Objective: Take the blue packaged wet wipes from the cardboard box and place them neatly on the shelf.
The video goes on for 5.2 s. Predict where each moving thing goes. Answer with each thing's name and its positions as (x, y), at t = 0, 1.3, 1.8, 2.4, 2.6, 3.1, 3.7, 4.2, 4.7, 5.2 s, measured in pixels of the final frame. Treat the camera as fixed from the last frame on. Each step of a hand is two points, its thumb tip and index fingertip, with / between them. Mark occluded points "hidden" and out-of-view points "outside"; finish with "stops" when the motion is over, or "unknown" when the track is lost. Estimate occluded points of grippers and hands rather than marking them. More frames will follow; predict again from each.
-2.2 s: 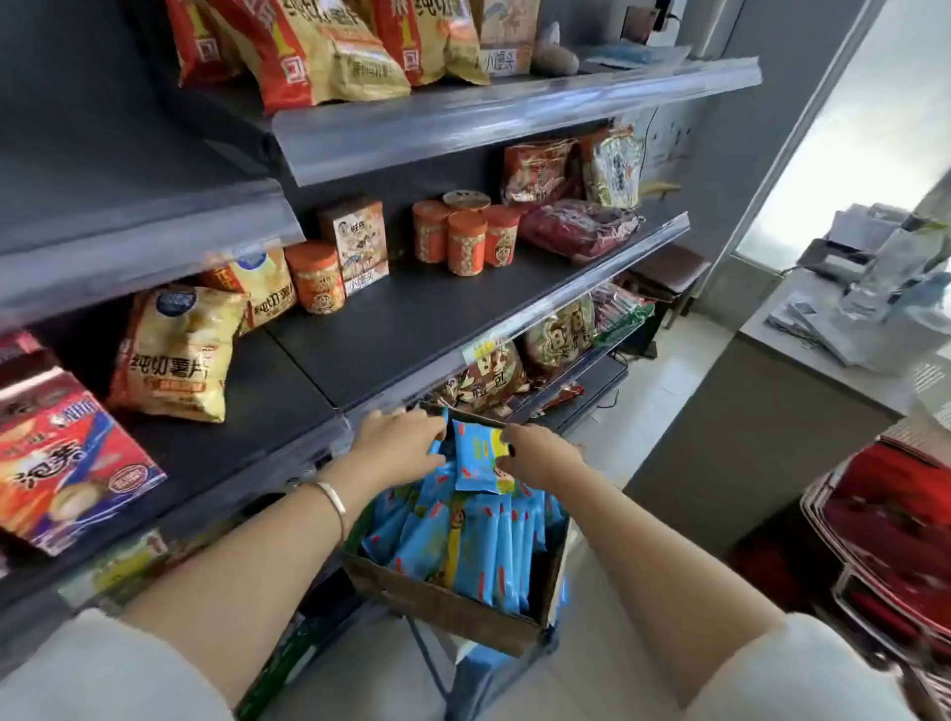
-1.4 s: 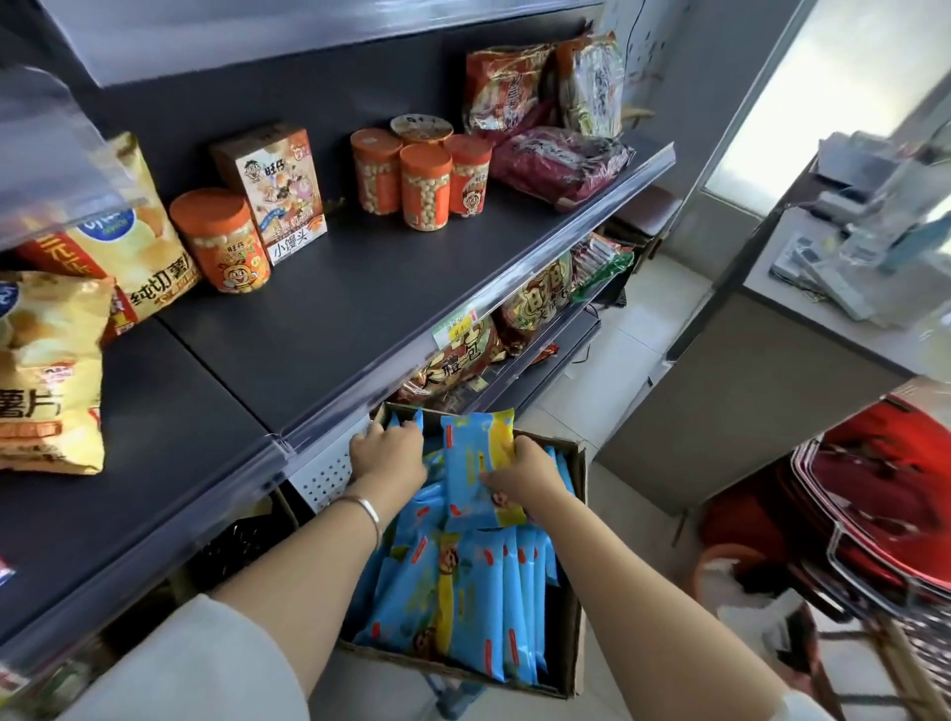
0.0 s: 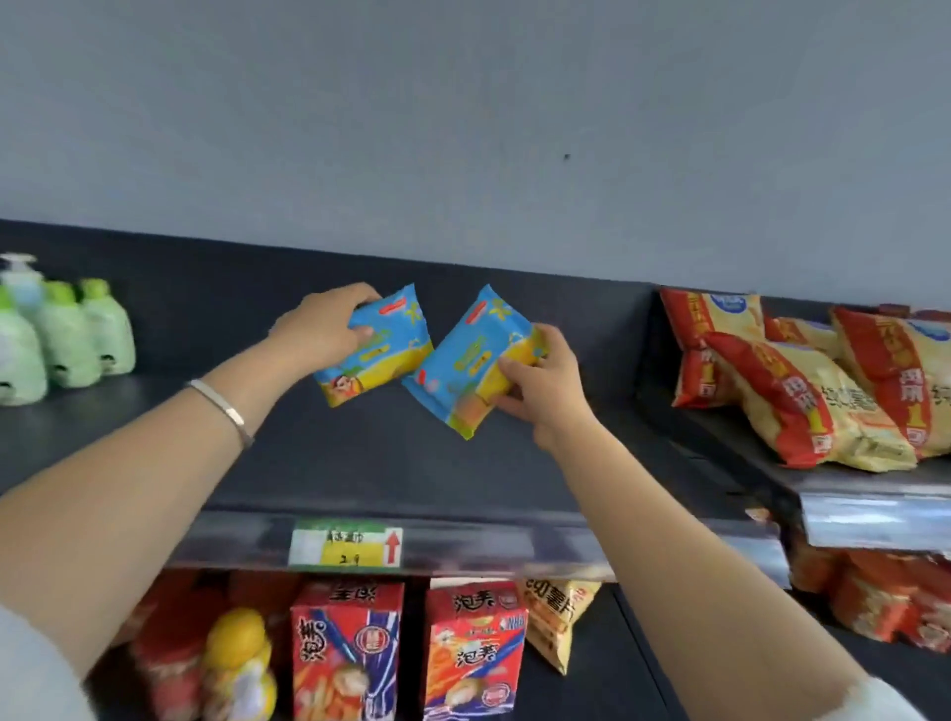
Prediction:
blue wet wipes pack: (377, 346) (261, 357) (246, 346) stops
blue wet wipes pack: (473, 361) (341, 362) (351, 359) stops
blue wet wipes pack: hidden hidden hidden hidden hidden hidden outside outside outside (730, 577)
blue wet wipes pack: hidden hidden hidden hidden hidden hidden outside outside outside (853, 647)
left hand: (371, 329)/(382, 307) (256, 354)/(269, 318) (347, 346)/(358, 331) (738, 499)/(738, 483) (920, 642)/(913, 629) outside outside outside outside (690, 521)/(688, 505)
right hand: (502, 365)/(512, 332) (362, 365)/(382, 367) (396, 364)/(412, 370) (802, 520)/(815, 511) outside outside outside outside outside (823, 612)/(850, 582)

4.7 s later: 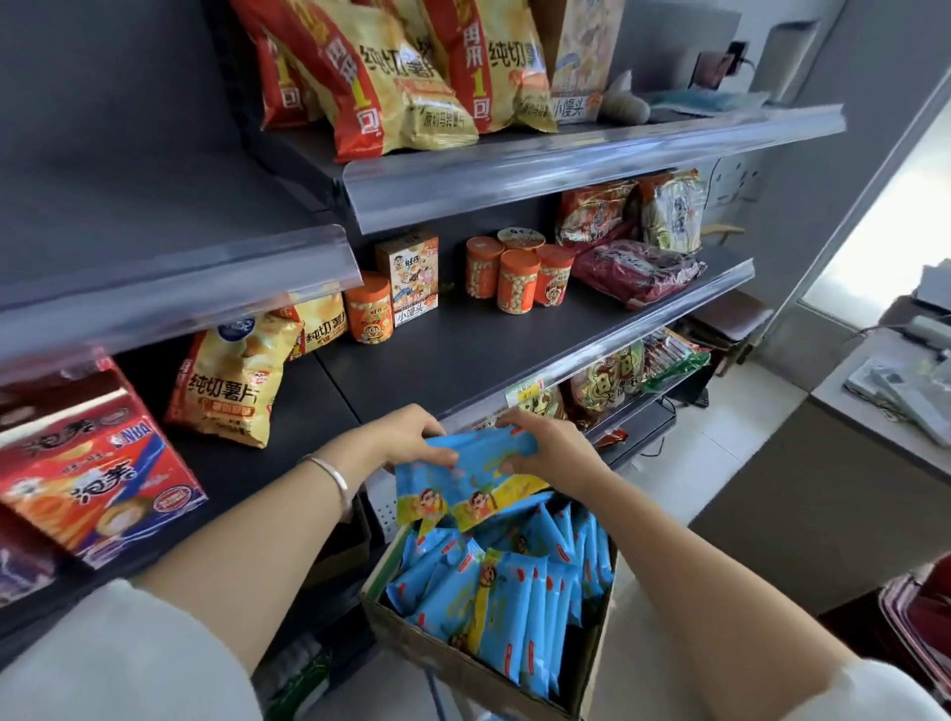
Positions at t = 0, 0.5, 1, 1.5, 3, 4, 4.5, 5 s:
blue wet wipes pack: (428, 488) (87, 268) hidden outside outside hidden hidden hidden
blue wet wipes pack: (493, 474) (265, 297) outside outside outside hidden hidden hidden
blue wet wipes pack: (449, 487) (449, 487) (449, 487) (449, 487) (449, 487) (449, 487) (450, 485) (466, 467)
left hand: (460, 461)/(446, 469) (120, 230)/(126, 213) outside outside outside (483, 449)/(482, 442) (446, 477)/(446, 469) (441, 476)/(457, 445)
right hand: (498, 468)/(497, 422) (311, 284)/(329, 246) outside outside outside (532, 462)/(536, 452) (513, 516)/(511, 488) (527, 492)/(516, 482)

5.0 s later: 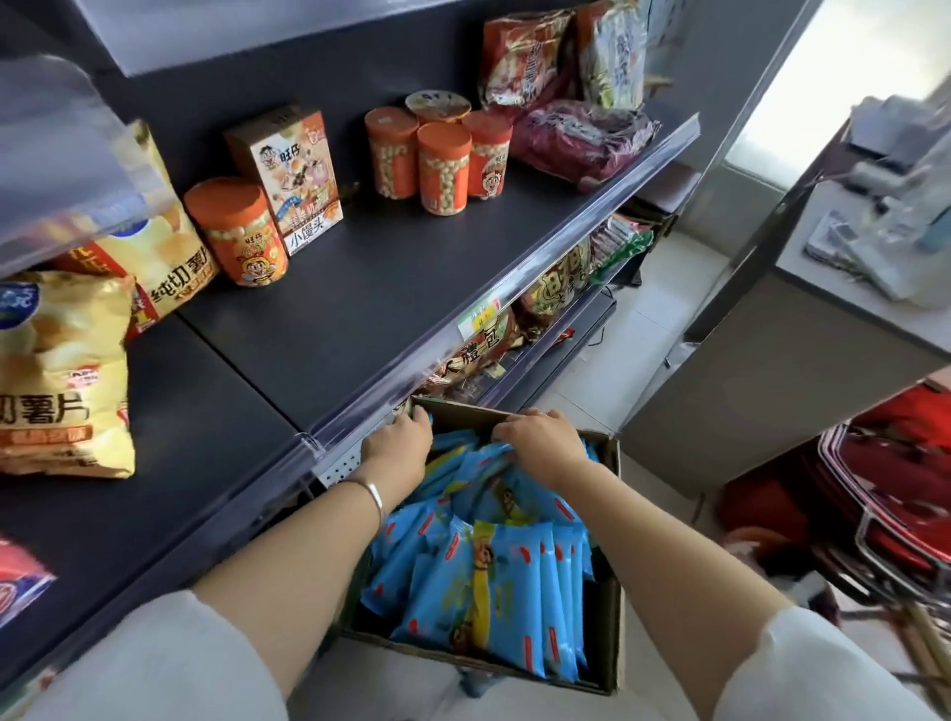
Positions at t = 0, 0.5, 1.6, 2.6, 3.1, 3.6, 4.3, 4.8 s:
blue wet wipes pack: (423, 421) (398, 389) hidden hidden hidden hidden hidden hidden
blue wet wipes pack: (483, 464) (481, 366) hidden hidden hidden hidden hidden hidden
blue wet wipes pack: hidden hidden hidden hidden hidden hidden (430, 553) (422, 535)
blue wet wipes pack: hidden hidden hidden hidden hidden hidden (512, 592) (504, 545)
left hand: (398, 448)/(410, 404) (360, 373)/(376, 354) unknown
right hand: (506, 443)/(490, 433) (511, 363)/(508, 336) unknown

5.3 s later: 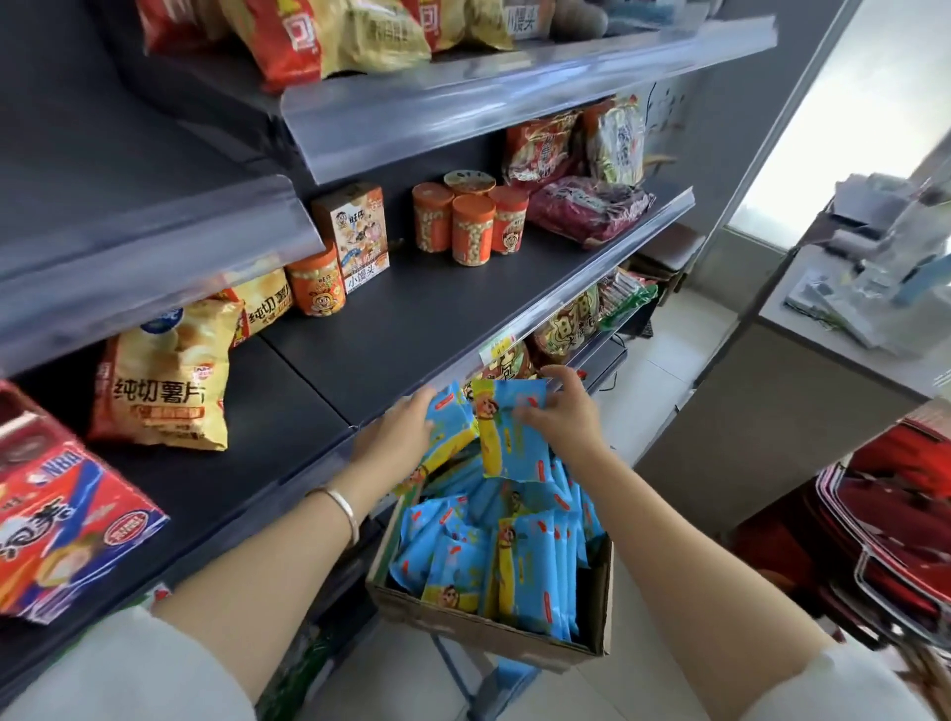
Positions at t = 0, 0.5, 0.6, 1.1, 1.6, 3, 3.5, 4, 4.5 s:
blue wet wipes pack: (444, 427) (276, 217) (81, 136) hidden hidden hidden hidden hidden hidden
blue wet wipes pack: (511, 430) (444, 246) (338, 177) hidden outside outside stops
left hand: (429, 412)/(431, 396) (229, 193)/(231, 131) outside unknown
right hand: (515, 405)/(533, 378) (461, 176)/(472, 215) (352, 80)/(366, 119) unknown

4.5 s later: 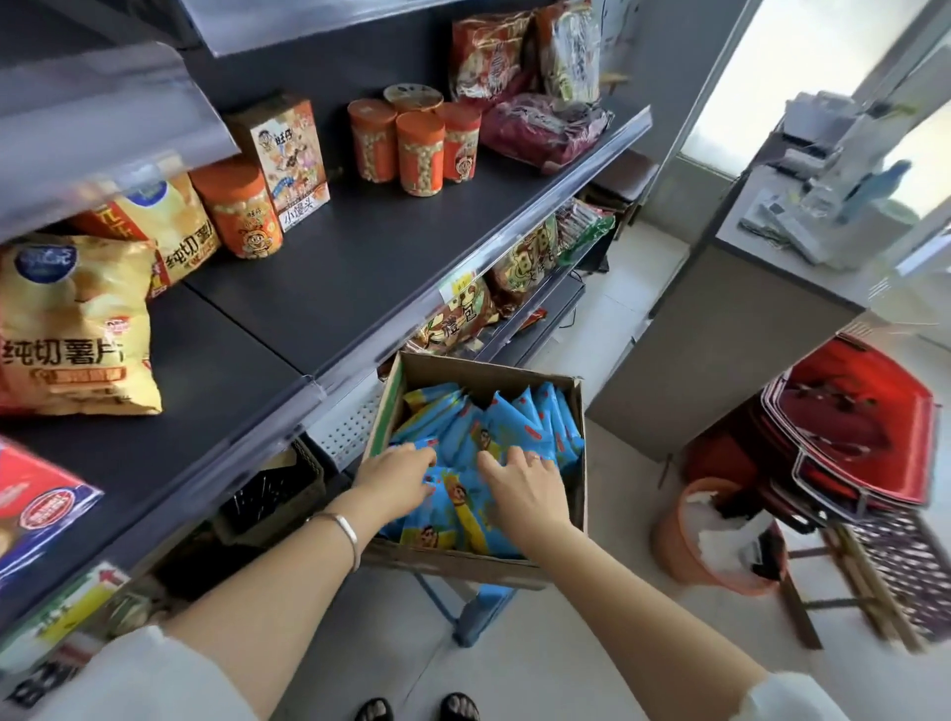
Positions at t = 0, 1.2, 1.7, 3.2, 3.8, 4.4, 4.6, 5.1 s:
blue wet wipes pack: (422, 483) (303, 317) hidden hidden hidden hidden hidden hidden
blue wet wipes pack: (478, 505) (469, 314) hidden hidden hidden hidden hidden hidden
left hand: (435, 482)/(432, 461) (297, 284)/(295, 244) unknown
right hand: (502, 494)/(486, 454) (485, 308)/(487, 285) unknown

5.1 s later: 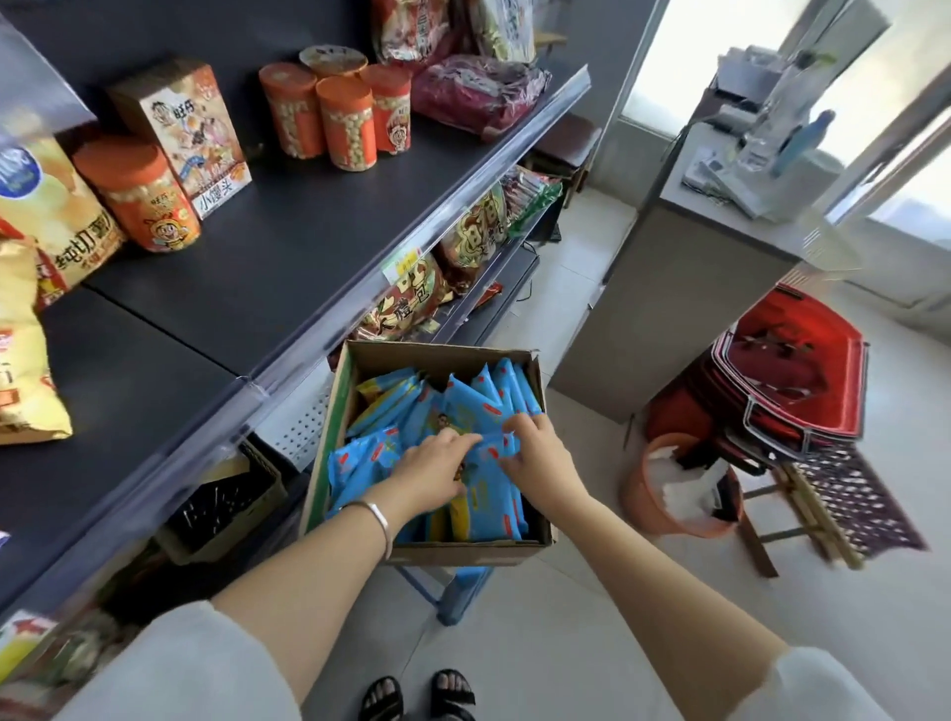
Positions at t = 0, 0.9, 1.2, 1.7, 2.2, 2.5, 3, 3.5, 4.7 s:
blue wet wipes pack: hidden (385, 453) (388, 455) (213, 288) hidden hidden hidden hidden hidden
blue wet wipes pack: (486, 488) (477, 473) (468, 465) (334, 245) hidden hidden hidden hidden hidden
left hand: (466, 483)/(480, 427) (372, 474)/(398, 468) (371, 472)/(389, 467) (177, 286)/(149, 251) unknown
right hand: (498, 450)/(502, 427) (496, 472)/(513, 466) (486, 463)/(491, 449) (362, 256)/(349, 230) unknown

